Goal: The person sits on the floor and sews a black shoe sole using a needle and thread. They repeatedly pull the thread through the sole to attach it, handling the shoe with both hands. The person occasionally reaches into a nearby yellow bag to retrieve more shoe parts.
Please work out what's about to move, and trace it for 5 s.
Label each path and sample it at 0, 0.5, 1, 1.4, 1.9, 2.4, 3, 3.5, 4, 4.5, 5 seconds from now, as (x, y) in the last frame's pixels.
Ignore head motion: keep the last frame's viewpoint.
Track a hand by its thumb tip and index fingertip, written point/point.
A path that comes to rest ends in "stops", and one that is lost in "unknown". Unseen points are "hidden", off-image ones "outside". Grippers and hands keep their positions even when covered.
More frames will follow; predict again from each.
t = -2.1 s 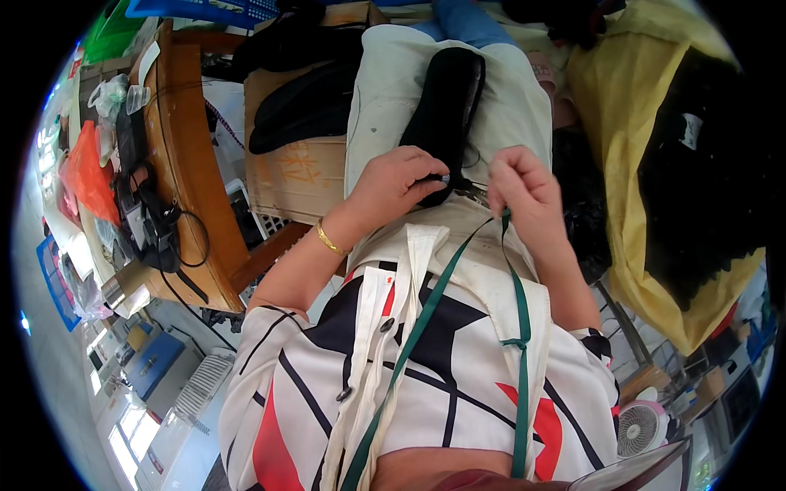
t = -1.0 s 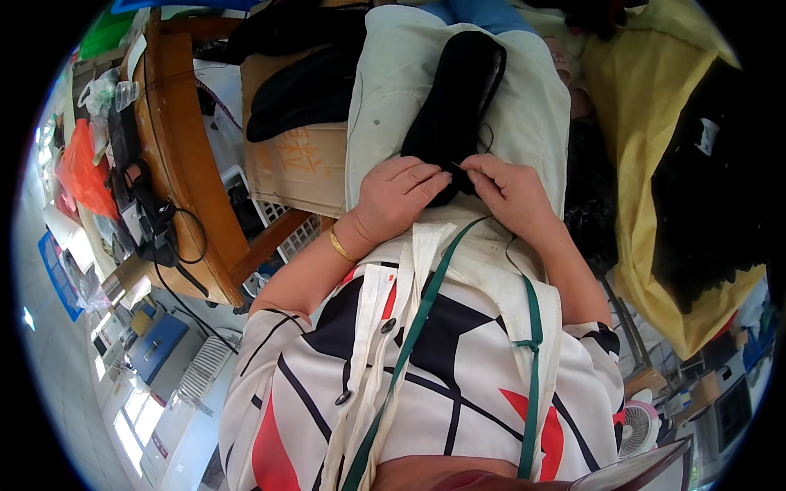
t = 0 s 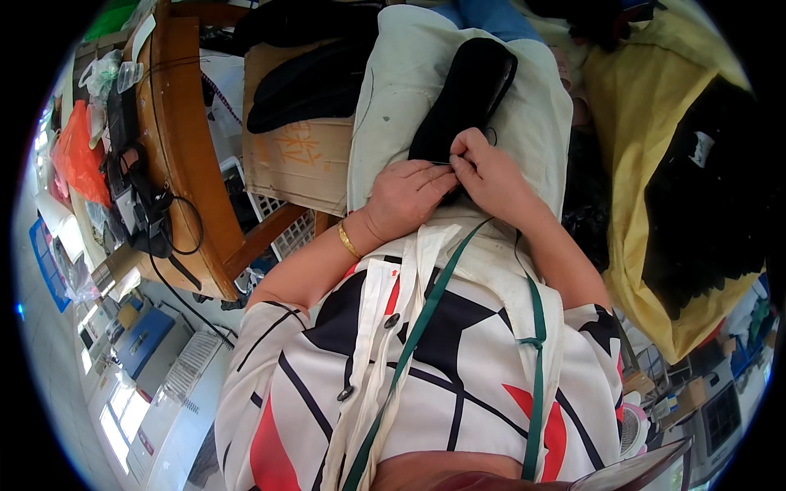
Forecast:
needle with black thread: (445, 162) (462, 133) (551, 116) (462, 173) (460, 175) (456, 175) (449, 159) (484, 132) (494, 141) (455, 129) (468, 87)
left hand: (444, 187)/(454, 178) (440, 185)/(450, 174) (449, 179)/(454, 171) (443, 178)/(443, 165) (442, 177)/(442, 166) (440, 180)/(443, 170) (436, 186)/(448, 171) (442, 182)/(450, 169) (436, 179)/(446, 167) (431, 173)/(438, 161) (438, 170)/(436, 157)
right hand: (455, 161)/(457, 150) (466, 119)/(465, 129) (590, 112)/(587, 102) (479, 183)/(473, 175) (479, 187)/(471, 177) (462, 181)/(469, 174) (463, 157)/(467, 155) (496, 112)/(489, 128) (512, 155)/(500, 136) (467, 157)/(467, 151) (463, 112)/(464, 111)

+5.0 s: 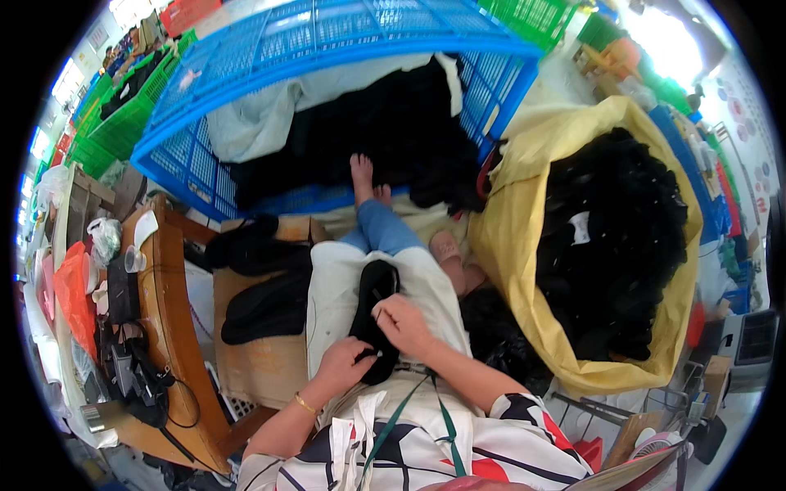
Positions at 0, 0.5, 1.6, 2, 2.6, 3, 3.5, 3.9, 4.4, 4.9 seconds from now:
black cloth shoe: (373, 317) (376, 334) (371, 349) (371, 334) (364, 338) (361, 338) (361, 336) (362, 338) (368, 338) (365, 331)
needle with black thread: (377, 298) (379, 311) (358, 301) (352, 282) (358, 306) (354, 301) (352, 295) (353, 312) (397, 380) (383, 400)
left hand: (373, 360)/(369, 352) (373, 369)/(371, 360) (344, 293)/(333, 304) (341, 276)/(331, 285) (346, 283)/(330, 292) (340, 284)/(325, 297) (339, 282)/(326, 301) (343, 282)/(330, 299) (361, 292)/(331, 292) (337, 292)/(323, 296)
right hand: (378, 316)/(379, 315) (391, 314)/(391, 324) (368, 291)/(365, 299) (361, 275)/(355, 289) (366, 307)/(364, 319) (365, 301)/(364, 313) (362, 295)/(362, 307) (359, 318)/(362, 326) (409, 383)/(405, 383) (406, 420)/(393, 412)

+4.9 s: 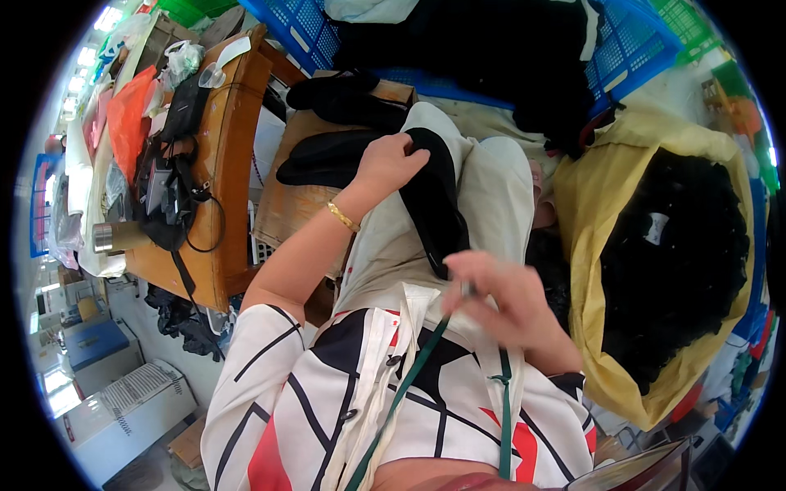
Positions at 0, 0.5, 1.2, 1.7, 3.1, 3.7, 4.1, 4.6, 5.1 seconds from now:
needle with black thread: (445, 263) (430, 178) (425, 180) (426, 181) (425, 176) (424, 178) (426, 173) (416, 160) (422, 161)
left hand: (424, 153)/(407, 153) (420, 164)/(412, 171) (419, 166)/(409, 174) (420, 166)/(410, 174) (413, 163)/(412, 168) (413, 166)/(413, 171) (419, 167)/(415, 173) stops
right hand: (455, 299)/(451, 280) (437, 189)/(436, 191) (434, 188)/(430, 188) (435, 190)/(433, 192) (432, 183)/(432, 179) (435, 185)/(432, 180) (432, 173)/(435, 170) (425, 158)/(428, 156) (430, 162)/(434, 162)

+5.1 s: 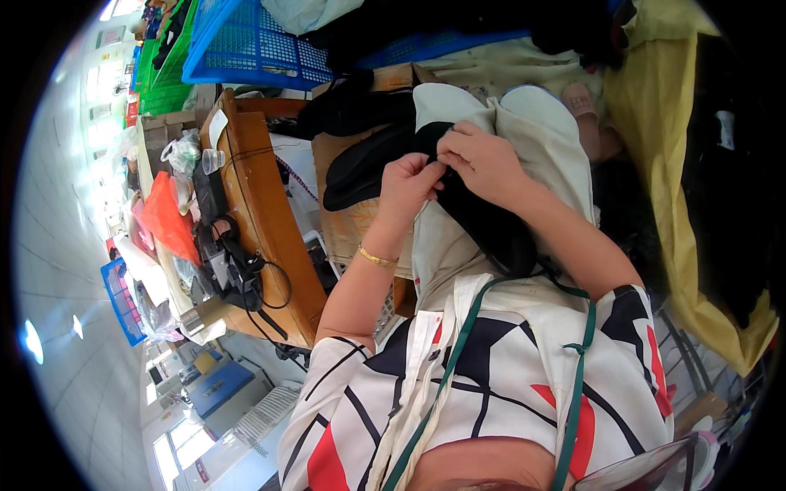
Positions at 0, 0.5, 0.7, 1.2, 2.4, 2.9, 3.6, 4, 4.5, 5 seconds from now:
black cloth shoe: (473, 209) (472, 199) (473, 200) (473, 199) (480, 218) (472, 237) (491, 239) (485, 242) (482, 245) (481, 239)
needle with black thread: (437, 158) (525, 112) (595, 83) (475, 108) (501, 182) (507, 198) (513, 216) (528, 239) (512, 213) (483, 189)
left hand: (441, 161)/(438, 173) (444, 179)/(428, 170) (439, 178)/(430, 170) (443, 185)/(433, 152) (475, 177)/(487, 159) (488, 206)/(498, 202) (497, 194)/(515, 176) (500, 189)/(489, 189) (489, 197)/(486, 204) (487, 189)/(487, 194)
right hand: (446, 156)/(451, 153) (541, 83)/(537, 98) (637, 72)/(639, 79) (486, 124)/(480, 118) (512, 180)/(501, 204) (529, 202)/(515, 221) (526, 220)/(521, 236) (532, 240)/(533, 238) (530, 219)/(527, 214) (495, 189)/(494, 188)

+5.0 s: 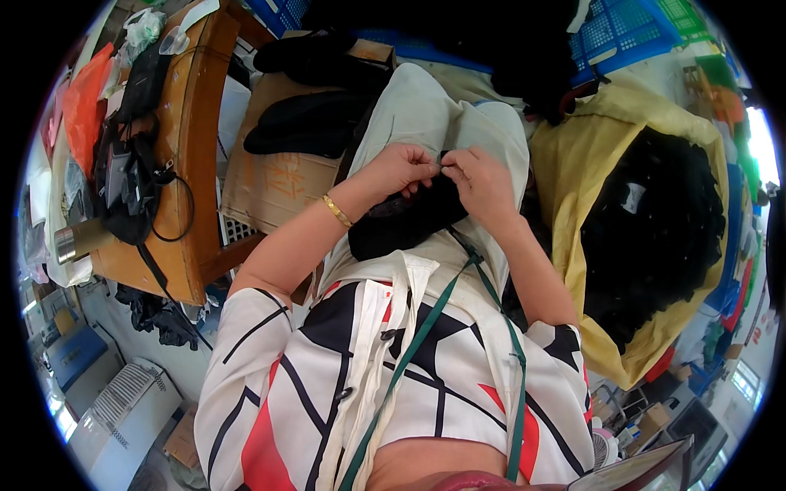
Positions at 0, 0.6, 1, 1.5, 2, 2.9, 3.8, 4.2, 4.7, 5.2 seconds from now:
needle with black thread: (440, 166) (542, 182) (548, 182) (506, 178) (454, 175) hidden (660, 186) (575, 167) (491, 158) (476, 159)
thread snips on green strap: (461, 241) (461, 241) (461, 241) (461, 241) (461, 241) (461, 241) (461, 241) (456, 236) (505, 230) (472, 180)
left hand: (435, 169)/(432, 175) (431, 168)/(425, 172) (446, 176)/(442, 167) (449, 167)/(435, 160) (439, 175)/(435, 177) (436, 175)/(429, 177) (455, 181)/(450, 181) (459, 176)/(453, 174) (457, 164)/(452, 170) (452, 166)/(451, 168)
right hand: (451, 169)/(450, 167) (553, 177)/(548, 176) (558, 179)/(554, 179) (557, 347)/(556, 346) (467, 180)/(469, 182) (560, 164)/(556, 165) (659, 188)/(657, 190) (464, 246)/(486, 247) (512, 227)/(498, 225) (475, 190)/(481, 182)

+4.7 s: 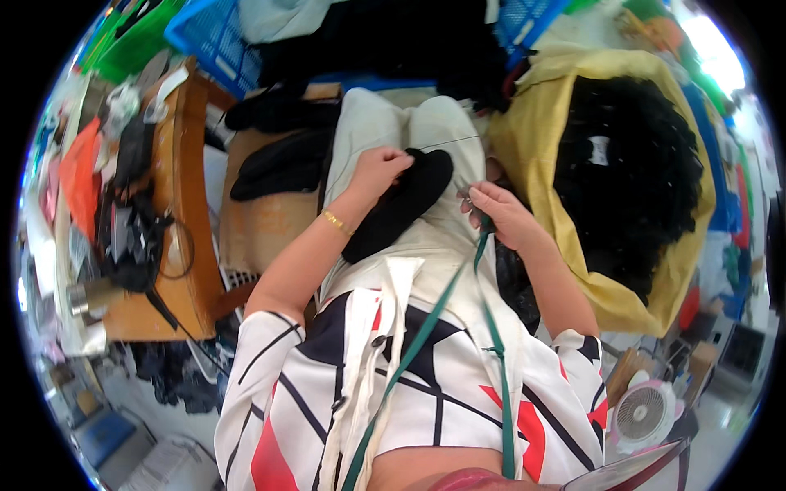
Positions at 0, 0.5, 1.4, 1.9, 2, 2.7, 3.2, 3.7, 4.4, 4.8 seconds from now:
black cloth shoe: (400, 205) (391, 212) (393, 207) (400, 207) (400, 208) (405, 191) (416, 193) hidden hidden hidden
needle with black thread: (436, 145) (422, 148) (426, 147) (496, 149) (525, 147) hidden hidden hidden hidden hidden
thread snips on green strap: (473, 204) (430, 172) (431, 213) (431, 232) stops
left hand: (409, 160)/(407, 167) (404, 161)/(404, 164) (402, 167)/(401, 169) (402, 197)/(397, 198) (403, 196)/(398, 198) (425, 192)/(424, 194) (411, 196)/(419, 194) (355, 168)/(338, 163) (318, 124)/(310, 117) (293, 120)/(294, 121)
right hand: (472, 193)/(461, 197) (427, 172)/(431, 165) (419, 195)/(425, 181) (537, 131)/(532, 129) (563, 137)/(557, 133) (447, 180)/(458, 182) (470, 180)/(461, 186) (551, 166)/(540, 161) (436, 155)/(435, 156) (436, 161)/(435, 164)

